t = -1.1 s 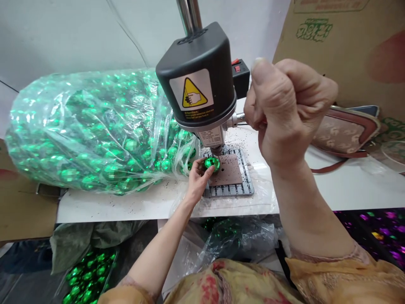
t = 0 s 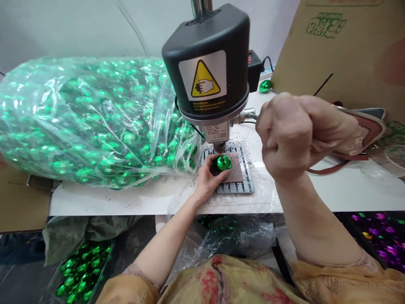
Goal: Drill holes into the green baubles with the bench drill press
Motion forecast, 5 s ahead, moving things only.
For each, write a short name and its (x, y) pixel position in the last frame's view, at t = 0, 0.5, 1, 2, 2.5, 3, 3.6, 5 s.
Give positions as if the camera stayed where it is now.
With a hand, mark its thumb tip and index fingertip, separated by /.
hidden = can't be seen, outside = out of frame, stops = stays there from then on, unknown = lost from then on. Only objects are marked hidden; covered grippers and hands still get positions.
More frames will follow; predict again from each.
shiny green bauble: hidden hidden hidden hidden (213, 159) (217, 160) (224, 163) (220, 164)
left hand: (230, 170)/(220, 156) (230, 170)/(221, 156) (230, 168)/(221, 155) (197, 157)/(202, 152) (209, 156)/(208, 148) (220, 162)/(213, 153) (229, 172)/(220, 156) (227, 169)/(216, 157)
right hand: (273, 103)/(284, 144) (262, 137)/(282, 159) (265, 109)/(277, 149) (276, 54)/(281, 121) (276, 57)/(284, 122) (276, 64)/(284, 123) (278, 67)/(288, 123) (273, 60)/(282, 119)

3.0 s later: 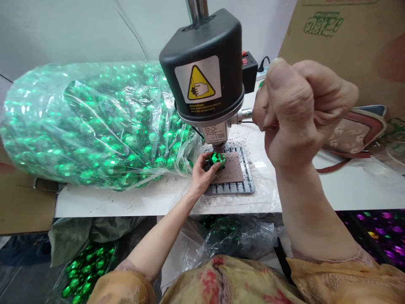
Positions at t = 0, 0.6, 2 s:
left hand: (220, 162)/(213, 154) (230, 172)/(220, 156) (227, 170)/(216, 158)

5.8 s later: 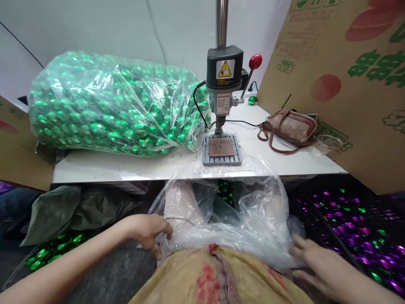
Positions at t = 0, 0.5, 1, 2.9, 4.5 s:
loose clear plastic bag: (225, 218) (226, 213) (217, 199) stops
left hand: (168, 241)/(171, 237) (180, 219)/(182, 197) (177, 133)/(176, 132) (191, 129)/(191, 122) (174, 104)/(176, 105)
right hand: (290, 252)/(285, 249) (282, 207)/(277, 202) (212, 154)/(208, 152) (170, 146)/(173, 140) unknown

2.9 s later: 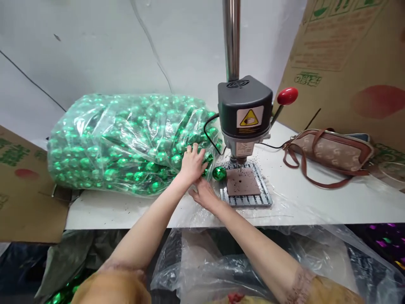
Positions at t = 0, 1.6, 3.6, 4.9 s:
shiny green bauble: hidden hidden (212, 187) (220, 180)
left hand: (206, 163)/(205, 155) (184, 138)/(186, 137) (185, 148)/(191, 144) (216, 176)/(219, 170)

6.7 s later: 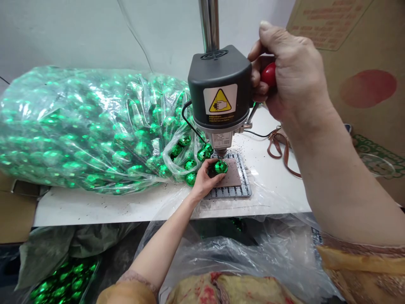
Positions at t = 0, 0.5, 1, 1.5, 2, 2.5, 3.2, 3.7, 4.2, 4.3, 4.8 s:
shiny green bauble: (221, 168) (223, 170) (223, 169) (223, 169) (224, 169) (223, 198) hidden hidden hidden hidden hidden
shiny green bauble: (191, 179) (191, 179) (191, 179) (191, 179) (191, 179) (191, 179) (200, 178) (216, 169) (217, 167) (218, 167) (223, 168)
drill press lever with red knob: (259, 97) (258, 101) (256, 122) (254, 133) (255, 136) (255, 121) (255, 121) (257, 120) (259, 118) (259, 113) (255, 107)
left hand: (226, 174)/(218, 161) (229, 173)/(220, 162) (229, 174)/(221, 162) (229, 174)/(221, 162) (229, 175)/(220, 163) (232, 203)/(221, 189) (203, 181)/(200, 169) (219, 175)/(215, 162) (221, 171)/(215, 159) (221, 172)/(216, 160) (230, 173)/(220, 161)
right hand: (263, 25)/(251, 56) (264, 21)/(264, 65) (276, 69)/(284, 127) (267, 127)/(281, 155) (254, 150)/(274, 168) (265, 68)/(273, 111) (268, 67)/(276, 115) (273, 67)/(276, 113) (317, 44)/(274, 106) (300, 6)/(272, 89) (254, 4)/(270, 67)

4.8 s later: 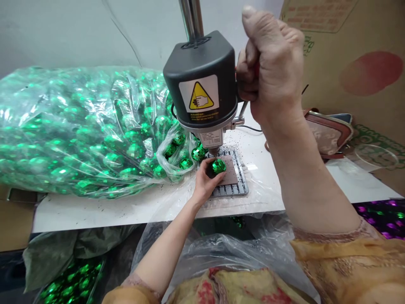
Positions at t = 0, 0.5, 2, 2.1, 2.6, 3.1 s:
shiny green bauble: (218, 167) (219, 168) (239, 227) (239, 230) hidden hidden
shiny green bauble: (199, 153) (199, 153) (199, 153) (199, 153) (201, 151) (199, 165)
drill press lever with red knob: (246, 101) (243, 126) (244, 119) stops
left hand: (226, 172)/(216, 159) (225, 173)/(216, 160) (248, 236)/(240, 218) (249, 250)/(247, 231) (203, 157)/(202, 147) (191, 157)/(201, 156)
right hand: outside/(258, 54) (255, 114)/(268, 149) (268, 31)/(267, 100) (288, 24)/(269, 99) (250, 45)/(265, 105) (256, 40)/(265, 103)

